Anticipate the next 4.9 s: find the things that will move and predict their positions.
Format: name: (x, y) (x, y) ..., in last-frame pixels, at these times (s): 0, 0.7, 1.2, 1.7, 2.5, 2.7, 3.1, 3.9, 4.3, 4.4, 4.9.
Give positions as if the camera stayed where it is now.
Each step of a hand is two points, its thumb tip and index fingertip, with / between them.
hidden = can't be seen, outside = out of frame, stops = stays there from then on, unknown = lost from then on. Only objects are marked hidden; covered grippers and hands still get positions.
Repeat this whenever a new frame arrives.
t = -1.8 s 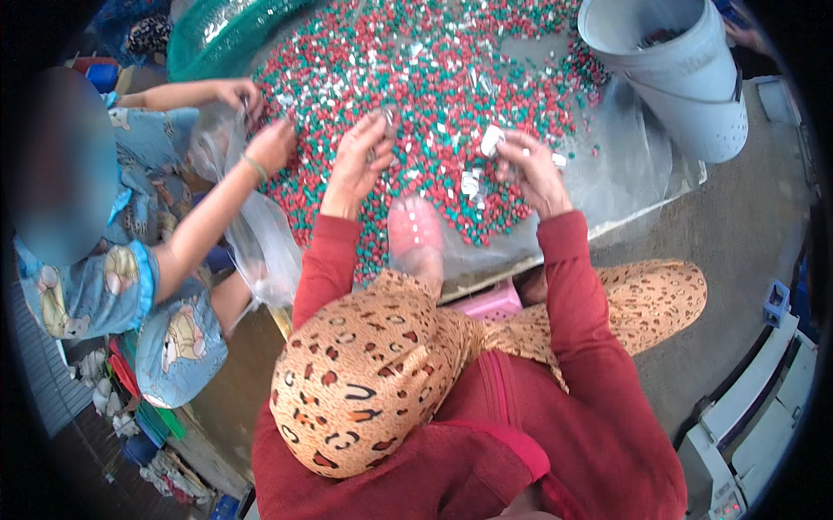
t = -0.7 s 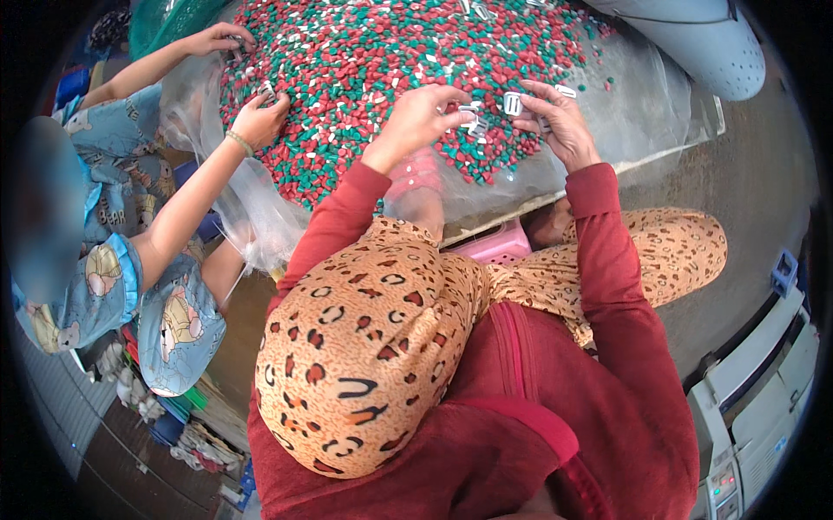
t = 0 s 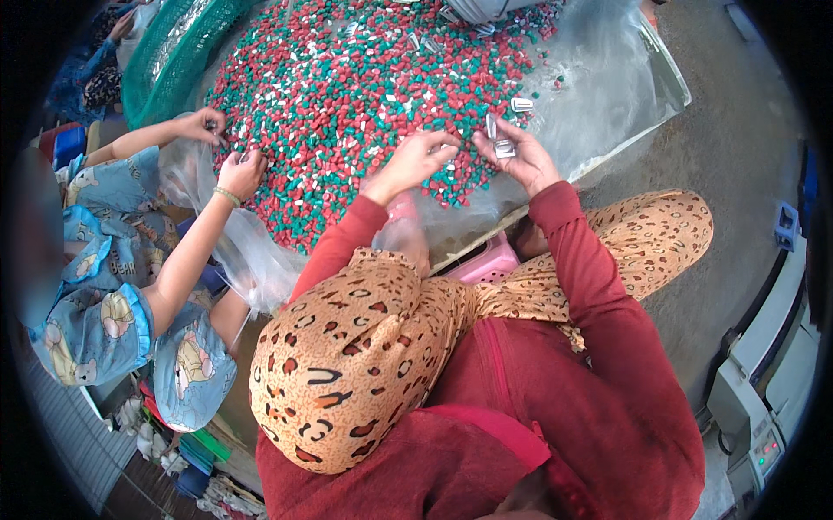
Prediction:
bunch of silver metal buckles: (429, 144) (427, 144) (381, 168) (370, 195) (313, 84) (339, 62) hidden hidden hidden hidden hidden
silver metal buckle: (492, 127) (452, 113) hidden hidden hidden hidden hidden hidden hidden hidden hidden
silver metal buckle: (522, 104) (522, 104) (522, 104) (527, 112) (537, 126) (540, 123) (530, 117) hidden hidden hidden hidden
bunch of silver metal buckles: hidden hidden hidden hidden hidden hidden hidden hidden (424, 85) (422, 86) (450, 84)
left hand: (451, 155)/(455, 134) (450, 155)/(455, 127) (382, 150)/(395, 149) (352, 171)/(365, 170) (289, 74)/(302, 63) (319, 46)/(329, 40) outside (385, 104)/(392, 88) (349, 91)/(359, 79) (375, 96)/(370, 87) (369, 106)/(378, 103)
right hand: (499, 122)/(488, 118) (511, 98)/(463, 87) (476, 107)/(446, 105) (520, 121)/(524, 109) (542, 107)/(528, 99) (535, 100)/(526, 97) (537, 108)/(527, 79) (449, 68)/(451, 47) (432, 88)/(436, 85) (434, 85)/(434, 87) (452, 70)/(444, 62)

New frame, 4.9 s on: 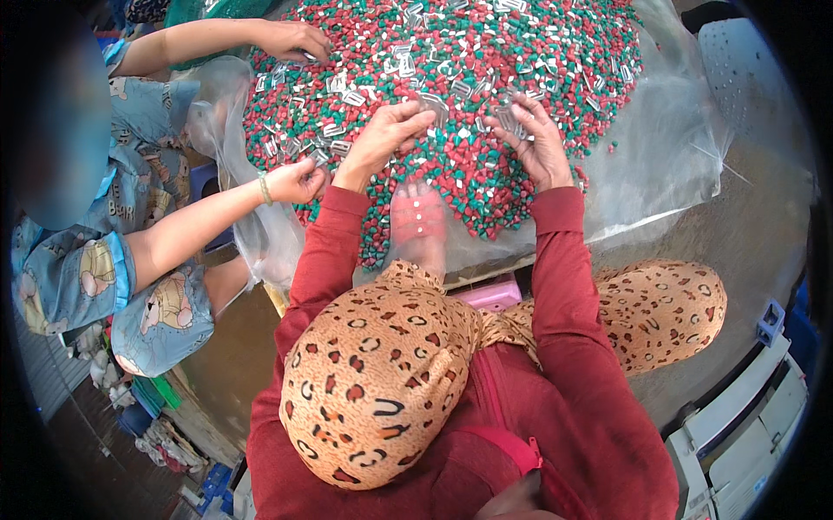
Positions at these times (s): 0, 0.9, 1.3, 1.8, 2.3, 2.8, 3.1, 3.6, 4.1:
bunch of silver metal buckles: (513, 120) (544, 130) (523, 112) (495, 91) (520, 102) (496, 100) (493, 105) (476, 105) (469, 103)
left hand: (430, 117)/(437, 116) (474, 78)/(475, 65) (442, 111)/(434, 98) (438, 92)/(431, 95) (401, 101)/(402, 94) (427, 162)/(432, 145) (381, 142)/(372, 121) (414, 66)/(400, 60) (415, 50)/(405, 38)
right hand: (520, 108)/(513, 95) (545, 103)/(529, 85) (493, 89)/(492, 74) (503, 84)/(503, 89) (513, 84)/(507, 68) (500, 83)/(484, 74) (508, 85)/(494, 75) (488, 74)/(466, 74) (472, 77)/(458, 69)

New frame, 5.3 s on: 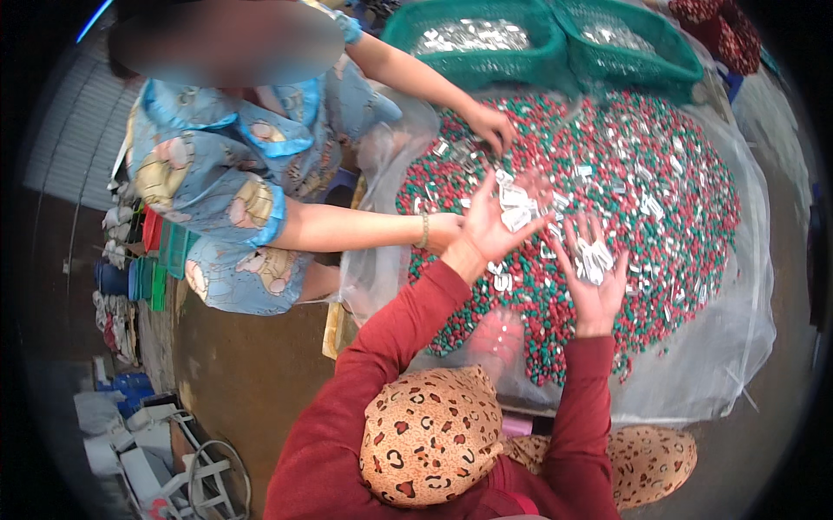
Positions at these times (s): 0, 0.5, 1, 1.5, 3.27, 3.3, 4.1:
bunch of silver metal buckles: (592, 260) (550, 236) (557, 243) (564, 248) hidden hidden hidden
left hand: (492, 172)/(534, 172) (483, 160)/(531, 152) (567, 274)/(580, 236) (511, 250)/(521, 228) (495, 287)/(494, 270) (497, 288)/(496, 272) (501, 275)/(508, 281)
right hand: (624, 244)/(591, 214) (567, 212)/(545, 195) (552, 222)/(532, 211) (573, 228)/(564, 226) (536, 274)/(536, 262) (535, 273)/(535, 259) (582, 299)/(587, 284)

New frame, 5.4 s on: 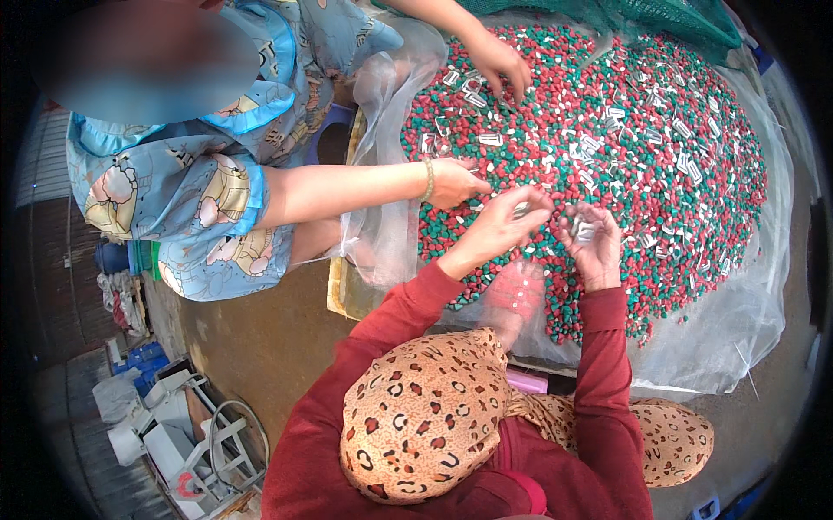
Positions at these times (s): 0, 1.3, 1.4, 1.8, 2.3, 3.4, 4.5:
bunch of silver metal buckles: (584, 230) (580, 216) (582, 221) (578, 224) (632, 224) (635, 235) hidden
left hand: (548, 216)/(548, 210) (512, 128)/(520, 114) (516, 125)/(521, 109) (575, 172)/(583, 156) (485, 236)/(484, 219) (475, 235)/(473, 221) (445, 197)/(446, 192)
right hand: (599, 206)/(577, 202) (584, 206)/(581, 175) (589, 202)/(580, 179) (610, 193)/(569, 178) (640, 212)/(640, 180) (650, 209)/(634, 197) (505, 223)/(511, 200)

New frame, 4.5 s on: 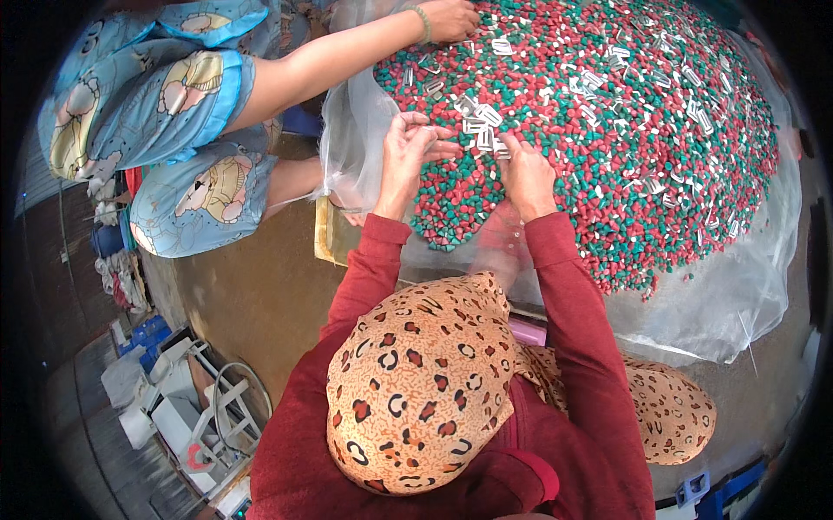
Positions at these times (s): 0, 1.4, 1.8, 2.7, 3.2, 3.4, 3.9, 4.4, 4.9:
bunch of silver metal buckles: hidden (527, 175) (594, 165) (605, 167) (619, 175) (627, 176) (620, 184) (621, 167) (640, 125)
bunch of silver metal buckles: hidden hidden hidden hidden hidden hidden (484, 192) (480, 174) (473, 151)
left hand: (431, 130)/(433, 125) (501, 132)/(510, 133) (441, 124)/(440, 108) (446, 118)/(441, 118) (483, 191)/(480, 187) (490, 203)/(487, 181) (495, 192)/(502, 173) (509, 173)/(505, 170) (464, 125)/(473, 150)
right hand: (499, 159)/(505, 135) (545, 147)/(522, 134) (607, 136)/(596, 132) (628, 151)/(609, 126) (635, 161)/(628, 152) (633, 172)/(633, 146) (632, 176)/(631, 152) (651, 154)/(635, 133) (676, 118)/(652, 72)

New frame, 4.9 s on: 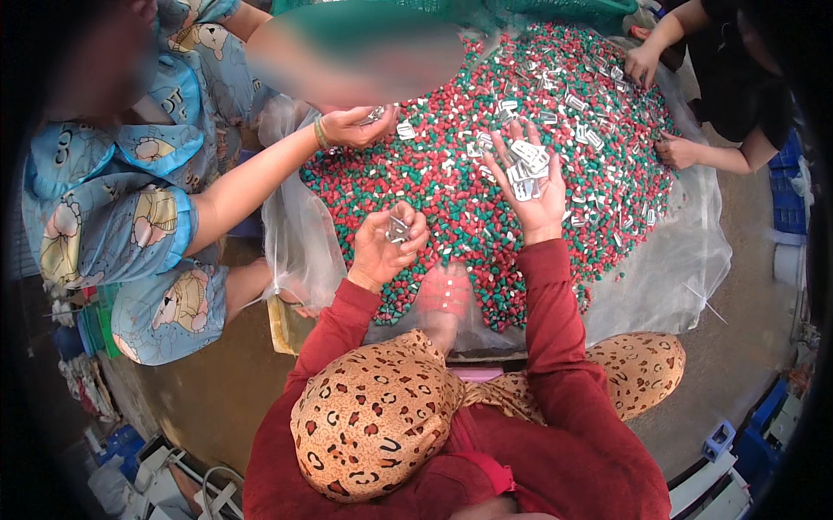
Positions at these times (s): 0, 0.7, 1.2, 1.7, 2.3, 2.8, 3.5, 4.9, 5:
bunch of silver metal buckles: (527, 169) (515, 193) (516, 206) (507, 218) (541, 217) (527, 220) (539, 229) (561, 242) (556, 231)
bunch of silver metal buckles: (397, 229) (416, 217) (434, 226) (432, 229) (431, 233) (438, 247) (438, 226) (416, 212) (409, 211)
left hand: (386, 210)/(397, 228) (387, 179)/(425, 166) (440, 216)/(444, 183) (492, 199)/(496, 185) (439, 238)/(429, 228) (435, 254)/(433, 240) (452, 212)/(455, 211) (402, 175)/(424, 189) (399, 176)/(418, 187)
right hand: (557, 151)/(528, 122) (546, 173)/(522, 145) (550, 186)/(521, 158) (536, 196)/(505, 174) (562, 198)/(542, 188) (554, 197)/(530, 170) (547, 210)/(548, 192) (575, 231)/(567, 219) (573, 214)/(564, 207)

